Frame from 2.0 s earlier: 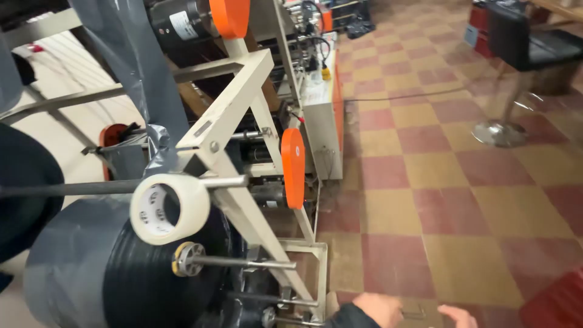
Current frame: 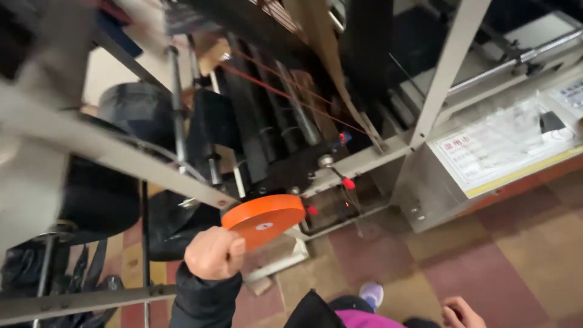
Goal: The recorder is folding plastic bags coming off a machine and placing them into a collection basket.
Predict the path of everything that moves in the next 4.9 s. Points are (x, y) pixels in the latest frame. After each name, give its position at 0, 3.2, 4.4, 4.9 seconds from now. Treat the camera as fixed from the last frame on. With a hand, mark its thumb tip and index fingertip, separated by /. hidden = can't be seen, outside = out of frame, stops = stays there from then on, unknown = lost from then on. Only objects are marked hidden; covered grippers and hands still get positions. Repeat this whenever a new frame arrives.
left hand: (238, 231)/(233, 234) outside unknown

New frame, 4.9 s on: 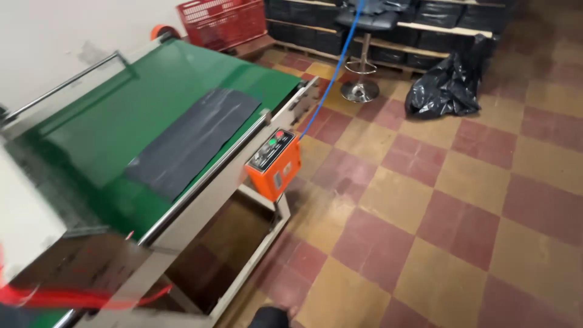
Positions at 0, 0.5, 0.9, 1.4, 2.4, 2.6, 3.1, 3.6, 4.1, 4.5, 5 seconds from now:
black plastic bag: (194, 141) (194, 141) (194, 141) (194, 141) (199, 139) (206, 143) (209, 116) (217, 94) (225, 124) (220, 117) (215, 107)
left hand: (315, 322)/(309, 319) (406, 124)/(399, 126) (338, 61)/(334, 59) (285, 69)/(279, 67) (240, 97)/(233, 99) (237, 91)/(229, 97) (245, 82)/(240, 82) (241, 55)/(240, 58) (210, 124)/(213, 131) (205, 127)/(208, 134) (206, 83)/(198, 86)

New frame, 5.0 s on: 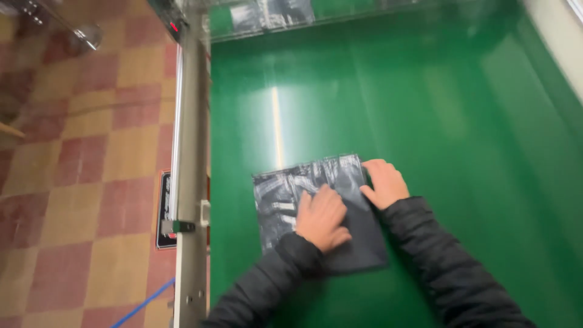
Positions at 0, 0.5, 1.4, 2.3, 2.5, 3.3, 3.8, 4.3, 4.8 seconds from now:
black plastic bag: (319, 217) (306, 221) (315, 254) (328, 261) (329, 254) (324, 268) (342, 279) (346, 290) (303, 303)
left hand: (339, 226)/(331, 204) (361, 255)/(364, 227) (283, 217)/(306, 217) (309, 248)/(305, 229) (328, 258)/(325, 230) (283, 289)/(286, 274) (309, 277)/(312, 268) (329, 252)/(314, 252) (215, 258)/(196, 255)
right hand: (361, 191)/(368, 168) (347, 175)/(347, 157) (367, 223)/(364, 218) (361, 270)/(364, 262) (322, 254)/(324, 232) (332, 279)/(335, 244) (354, 289)/(346, 283) (374, 278)/(371, 275) (340, 255)/(336, 241)

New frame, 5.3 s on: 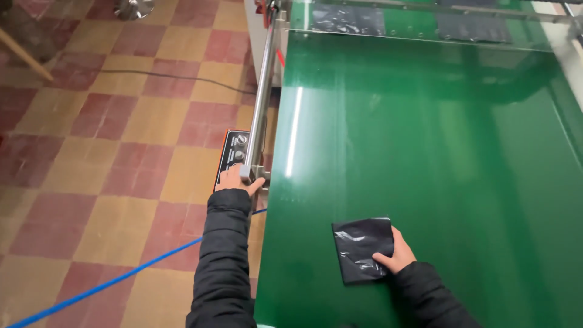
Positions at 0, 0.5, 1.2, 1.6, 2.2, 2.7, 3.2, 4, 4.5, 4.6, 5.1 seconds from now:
black plastic bag: (363, 250) (356, 251) (375, 299) outside outside outside outside outside outside outside outside
left hand: (263, 182)/(241, 163) (264, 189)/(242, 173) (390, 286)/(385, 268) outside/(444, 326) outside outside outside outside outside outside outside
right hand: (374, 254)/(388, 223) (375, 244)/(383, 225) (383, 291)/(389, 271) outside/(444, 317) outside outside outside outside outside outside outside

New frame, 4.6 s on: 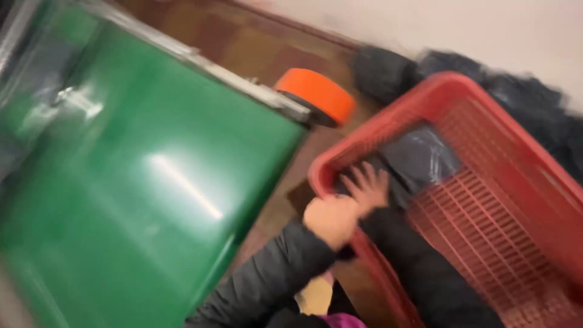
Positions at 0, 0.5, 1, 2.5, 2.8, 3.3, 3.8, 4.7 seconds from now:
black plastic bag: (369, 182) (385, 180) hidden hidden hidden hidden hidden hidden
left hand: (345, 214)/(339, 212) (216, 292)/(214, 291) (174, 305)/(179, 305) outside outside outside outside (182, 284)/(163, 260)
right hand: (344, 199)/(342, 180) (372, 184)/(364, 163) (312, 154)/(310, 143) (195, 260)/(190, 245) (191, 263)/(187, 248) (188, 269)/(184, 259) (204, 269)/(202, 260) (222, 187)/(225, 172)

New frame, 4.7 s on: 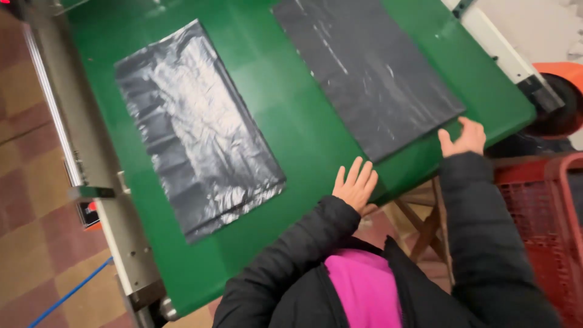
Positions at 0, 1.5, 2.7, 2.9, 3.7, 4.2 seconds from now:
black plastic bag: (369, 68) (362, 83) (353, 73) (357, 87) (380, 99) (384, 99)
left hand: (373, 209)/(373, 176) (314, 85)/(312, 81) (337, 79)/(343, 76) (289, 103)/(320, 93) (363, 124)/(358, 126) (345, 103)/(332, 98)
right hand: (440, 135)/(458, 122) (415, 62)/(413, 51) (373, 36)/(372, 25) (400, 70)/(396, 65) (374, 153)/(364, 141) (401, 115)/(398, 112)

